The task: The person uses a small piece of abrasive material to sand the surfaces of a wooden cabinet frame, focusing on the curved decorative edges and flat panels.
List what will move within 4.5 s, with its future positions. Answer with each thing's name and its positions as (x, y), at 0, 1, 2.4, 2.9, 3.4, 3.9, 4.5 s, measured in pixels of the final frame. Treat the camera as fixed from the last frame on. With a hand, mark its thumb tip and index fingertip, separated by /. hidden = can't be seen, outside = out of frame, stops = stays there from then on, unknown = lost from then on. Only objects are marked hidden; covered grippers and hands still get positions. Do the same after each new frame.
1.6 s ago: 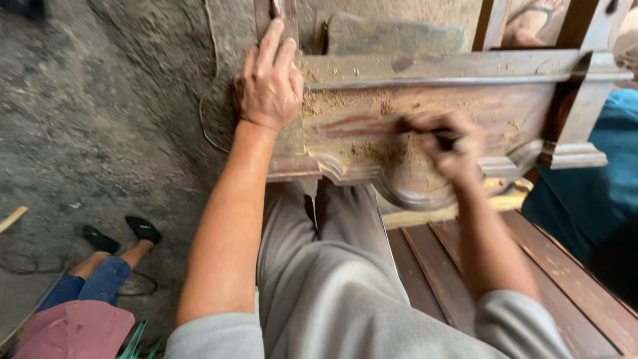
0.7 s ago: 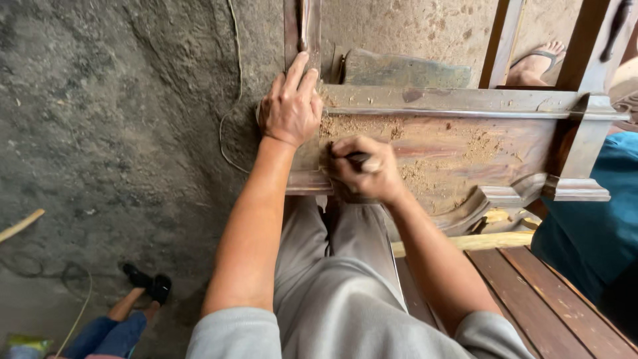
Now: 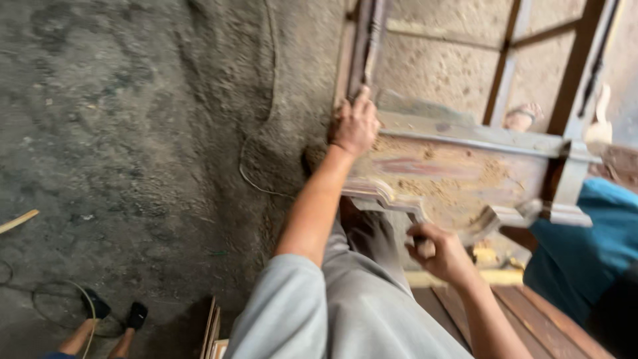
wooden-handled scraper chisel: (423, 243) (483, 224) hidden hidden (332, 231) (403, 242) (467, 166)
left hand: (374, 119)/(369, 107) (435, 213)/(412, 196) (354, 170)/(327, 158) (349, 156)/(330, 158) (352, 165)/(344, 172) (342, 155)/(332, 160) (339, 153)/(334, 165)
right hand: (412, 245)/(414, 232) (471, 234)/(472, 221) (430, 239)/(434, 242) (439, 217)/(440, 212) (338, 274)/(284, 213) (391, 259)/(381, 257) (444, 182)/(441, 169)

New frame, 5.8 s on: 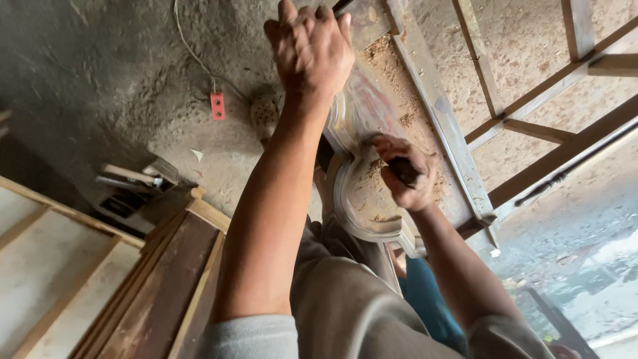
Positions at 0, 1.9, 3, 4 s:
wooden-handled scraper chisel: (401, 168) (397, 168) (399, 163) (386, 146)
right hand: (380, 163)/(381, 150) (386, 177)/(383, 166) (391, 163)/(388, 153) (372, 153)/(365, 137)

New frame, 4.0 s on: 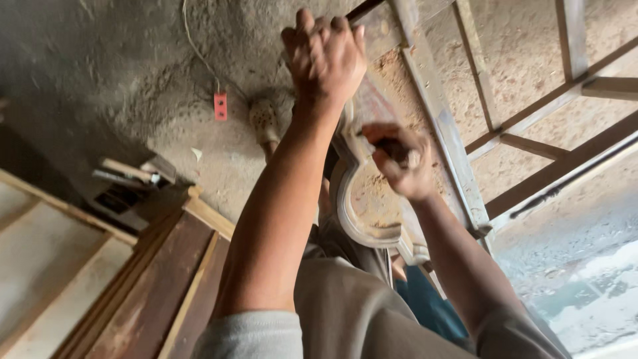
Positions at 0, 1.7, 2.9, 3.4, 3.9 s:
wooden-handled scraper chisel: (395, 151) (402, 188) (400, 120) (397, 110) (393, 121)
left hand: (361, 17)/(336, 11) (355, 17)/(336, 15) (356, 25)/(331, 31) (360, 25)/(337, 28) (362, 24)/(339, 16)
right hand: (380, 156)/(374, 141) (388, 185)/(384, 175) (384, 134)/(382, 115) (382, 133)/(380, 115) (379, 138)/(375, 123)

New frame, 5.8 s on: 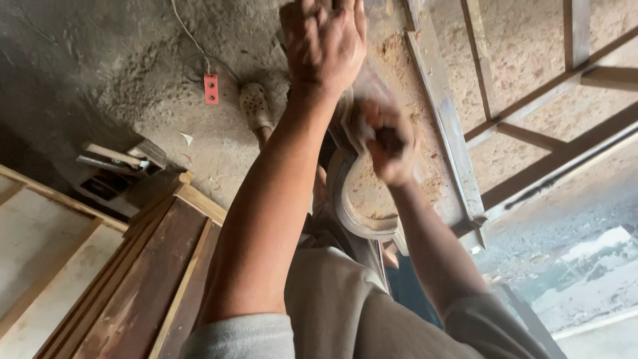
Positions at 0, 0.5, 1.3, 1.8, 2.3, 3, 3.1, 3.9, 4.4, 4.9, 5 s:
wooden-handled scraper chisel: (388, 140) (397, 166) (385, 92) (405, 97) (397, 92) (409, 182) (419, 198) (437, 255) (450, 291) (465, 259) (462, 252)
left hand: outside (354, 1)/(341, 5) (340, 6)/(343, 2) (346, 5)/(348, 8) (339, 11)/(343, 3) (341, 16)/(338, 4) (338, 16)/(336, 3) (394, 101)/(387, 45) (426, 100)/(410, 55) (412, 151)/(403, 120) (408, 129)/(392, 123)
right hand: (372, 137)/(374, 124) (384, 165)/(382, 156) (363, 85)/(371, 75) (383, 98)/(389, 89) (374, 93)/(381, 80) (387, 175)/(389, 165) (397, 198)/(399, 185) (420, 254)/(432, 241) (437, 282)/(448, 275) (444, 256)/(458, 251) (439, 245)/(455, 241)

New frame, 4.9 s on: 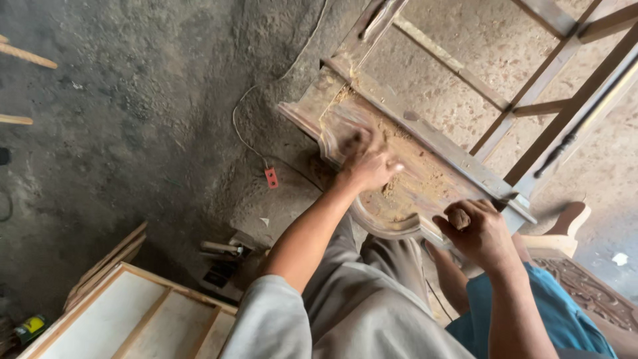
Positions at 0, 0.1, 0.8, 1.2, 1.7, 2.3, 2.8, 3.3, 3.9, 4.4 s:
wooden-handled scraper chisel: (458, 218) (448, 212) (376, 100) (343, 99) (346, 99) (351, 110) (339, 97) (351, 106) (343, 111) (347, 106)
left hand: (387, 155)/(375, 139) (375, 142)/(369, 144) (299, 86)/(298, 91) (296, 85)/(294, 90) (292, 84)/(292, 86) (294, 85)/(294, 91) (295, 85)/(295, 91) (292, 83)/(292, 89) (297, 85)/(296, 92) (291, 86)/(296, 94)
right hand: (438, 221)/(449, 214) (427, 213)/(439, 206) (358, 103)/(363, 97) (328, 109)/(329, 103) (339, 111)/(334, 106) (343, 118)/(339, 112) (340, 110)/(332, 106) (344, 114)/(340, 110) (336, 118)/(333, 114) (342, 115)/(335, 109)

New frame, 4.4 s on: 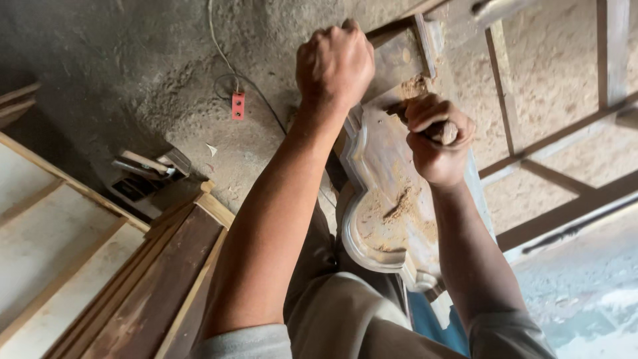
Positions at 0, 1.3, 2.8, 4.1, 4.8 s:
wooden-handled scraper chisel: (431, 128) (417, 137) (413, 158) (415, 172) (408, 155)
left hand: (352, 37)/(350, 51) (357, 35)/(352, 37) (348, 34)/(347, 21) (345, 39)/(343, 27) (347, 38)/(346, 31)
right hand: (412, 131)/(415, 126) (391, 131)/(397, 133) (387, 152)/(396, 155) (401, 169)/(401, 173) (396, 159)/(392, 151)

